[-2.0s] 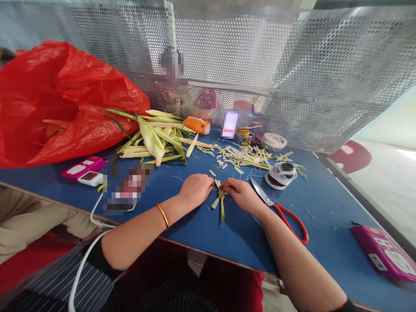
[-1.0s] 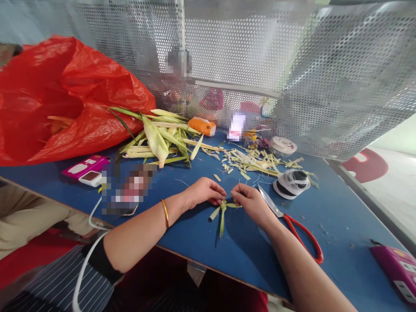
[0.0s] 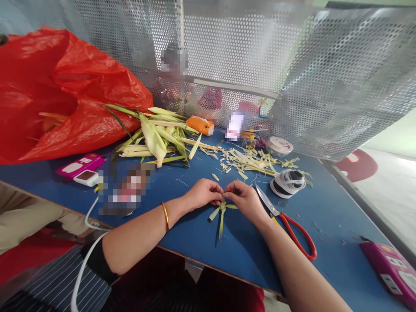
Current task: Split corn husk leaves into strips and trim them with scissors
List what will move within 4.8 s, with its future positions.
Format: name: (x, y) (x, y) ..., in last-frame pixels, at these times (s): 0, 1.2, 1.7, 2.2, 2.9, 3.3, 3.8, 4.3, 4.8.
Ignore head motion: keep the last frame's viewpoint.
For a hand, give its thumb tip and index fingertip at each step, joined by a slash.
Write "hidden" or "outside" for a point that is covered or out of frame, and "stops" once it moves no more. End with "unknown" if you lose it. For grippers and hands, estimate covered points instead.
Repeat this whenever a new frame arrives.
left hand: (227, 198)/(224, 197) (229, 197)/(224, 193) (224, 196)/(223, 194) (221, 196)/(223, 195) (221, 190)/(221, 193) (222, 189)/(223, 191) (223, 188)/(224, 191) (224, 192)/(223, 195) (224, 192)/(223, 197)
right hand: (225, 193)/(227, 194) (233, 185)/(233, 183) (225, 200)/(223, 193) (224, 200)/(223, 193) (223, 200)/(223, 192) (227, 198)/(221, 192) (228, 191)/(229, 194) (232, 191)/(232, 191) (232, 192)/(233, 196)

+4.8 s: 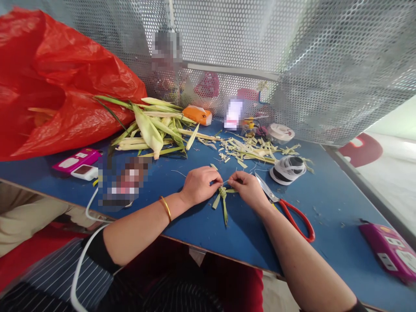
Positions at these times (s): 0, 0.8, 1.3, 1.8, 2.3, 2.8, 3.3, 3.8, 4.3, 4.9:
left hand: (221, 181)/(220, 186) (226, 179)/(221, 180) (226, 177)/(221, 179) (225, 181)/(221, 184) (228, 180)/(223, 183) (229, 181)/(225, 188) (229, 183)/(225, 189) (228, 180)/(227, 186) (226, 178)/(224, 178) (224, 183)/(221, 181)
right hand: (229, 181)/(231, 185) (233, 181)/(234, 185) (227, 174)/(231, 181) (226, 181)/(229, 185) (227, 175)/(231, 182) (227, 174)/(230, 176) (229, 174)/(228, 170) (225, 175)/(227, 181) (224, 180)/(228, 185) (228, 175)/(222, 174)

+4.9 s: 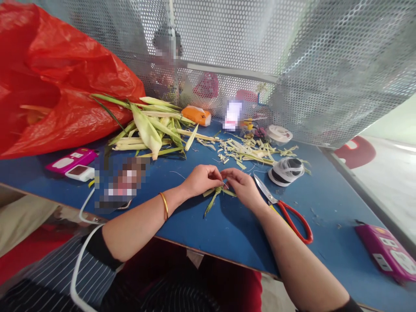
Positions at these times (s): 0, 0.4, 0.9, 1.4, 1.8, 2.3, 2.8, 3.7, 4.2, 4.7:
left hand: (224, 185)/(220, 183) (215, 180)/(219, 180) (218, 178)/(220, 181) (218, 178)/(219, 180) (219, 178)/(220, 180) (221, 177)/(219, 178) (221, 176)/(219, 178) (216, 169)/(213, 172) (217, 175)/(214, 177) (227, 172)/(222, 175)
right hand: (228, 177)/(221, 175) (226, 184)/(218, 180) (224, 184)/(218, 180) (226, 179)/(226, 182) (226, 180)/(222, 174) (231, 174)/(230, 176) (227, 179)/(226, 184) (224, 176)/(224, 186) stops

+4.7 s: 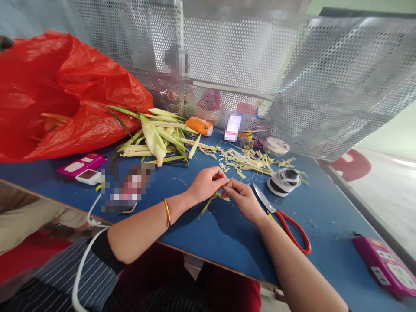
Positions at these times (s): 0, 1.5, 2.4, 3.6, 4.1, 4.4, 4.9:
small knotted corn husk figure: (216, 194) (233, 181) (232, 179) (229, 184) (222, 180) (220, 176) (219, 171)
scissors with red and yellow handles: (276, 214) (276, 214) (276, 214) (276, 214) (274, 216) (274, 211) (250, 206)
left hand: (228, 180)/(224, 182) (236, 185)/(236, 184) (235, 183)/(231, 182) (231, 182)/(229, 186) (224, 178)/(224, 181) (222, 175)/(221, 177) (221, 168)/(220, 173)
right hand: (224, 186)/(227, 195) (245, 173)/(245, 181) (235, 180)/(235, 184) (243, 173)/(242, 179) (284, 231)/(281, 219) (282, 228)/(279, 208) (243, 218)/(242, 203)

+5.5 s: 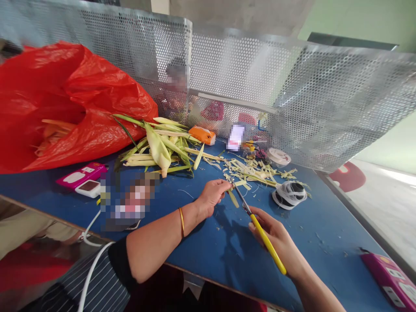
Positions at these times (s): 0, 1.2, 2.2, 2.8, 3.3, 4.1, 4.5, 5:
small knotted corn husk figure: (233, 188) (232, 189) (235, 198) (223, 174) (220, 174) stops
scissors with red and yellow handles: (254, 218) (268, 205) (257, 187) (264, 188) (253, 198) stops
left hand: (233, 186)/(231, 189) (235, 182)/(234, 187) (243, 191)/(238, 190) (228, 173)/(224, 173) (225, 173)/(225, 173) stops
right hand: (244, 224)/(241, 210) (254, 210)/(256, 200) (245, 190)/(249, 183) (253, 196)/(254, 187) (244, 205)/(242, 195) stops

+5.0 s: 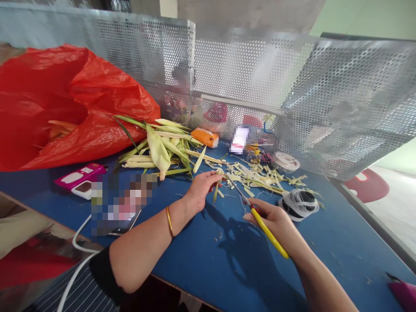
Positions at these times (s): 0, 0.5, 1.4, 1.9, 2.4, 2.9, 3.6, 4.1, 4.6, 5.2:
small knotted corn husk figure: (218, 178) (230, 191) (243, 197) (237, 194) (231, 186) (218, 175) (221, 178) (222, 179) stops
scissors with red and yellow handles: (252, 209) (250, 201) (256, 201) (258, 197) (266, 196) (250, 212) (248, 210) (248, 210) (250, 209) (234, 217)
left hand: (225, 175)/(224, 177) (236, 187)/(231, 187) (242, 194)/(243, 195) (241, 193)/(235, 191) (235, 183)/(231, 183) (220, 169)/(217, 169) (223, 172)/(221, 173) (224, 174)/(223, 174) (224, 173)/(223, 174) (229, 178)/(224, 176)
right hand: (243, 215)/(241, 204) (237, 208)/(242, 194) (241, 204)/(244, 194) (244, 203)/(251, 190) (254, 199)/(257, 190) (239, 219)/(239, 211) (239, 216)/(241, 204) (239, 214)/(240, 204) (240, 213)/(241, 205) (239, 223)/(239, 211)

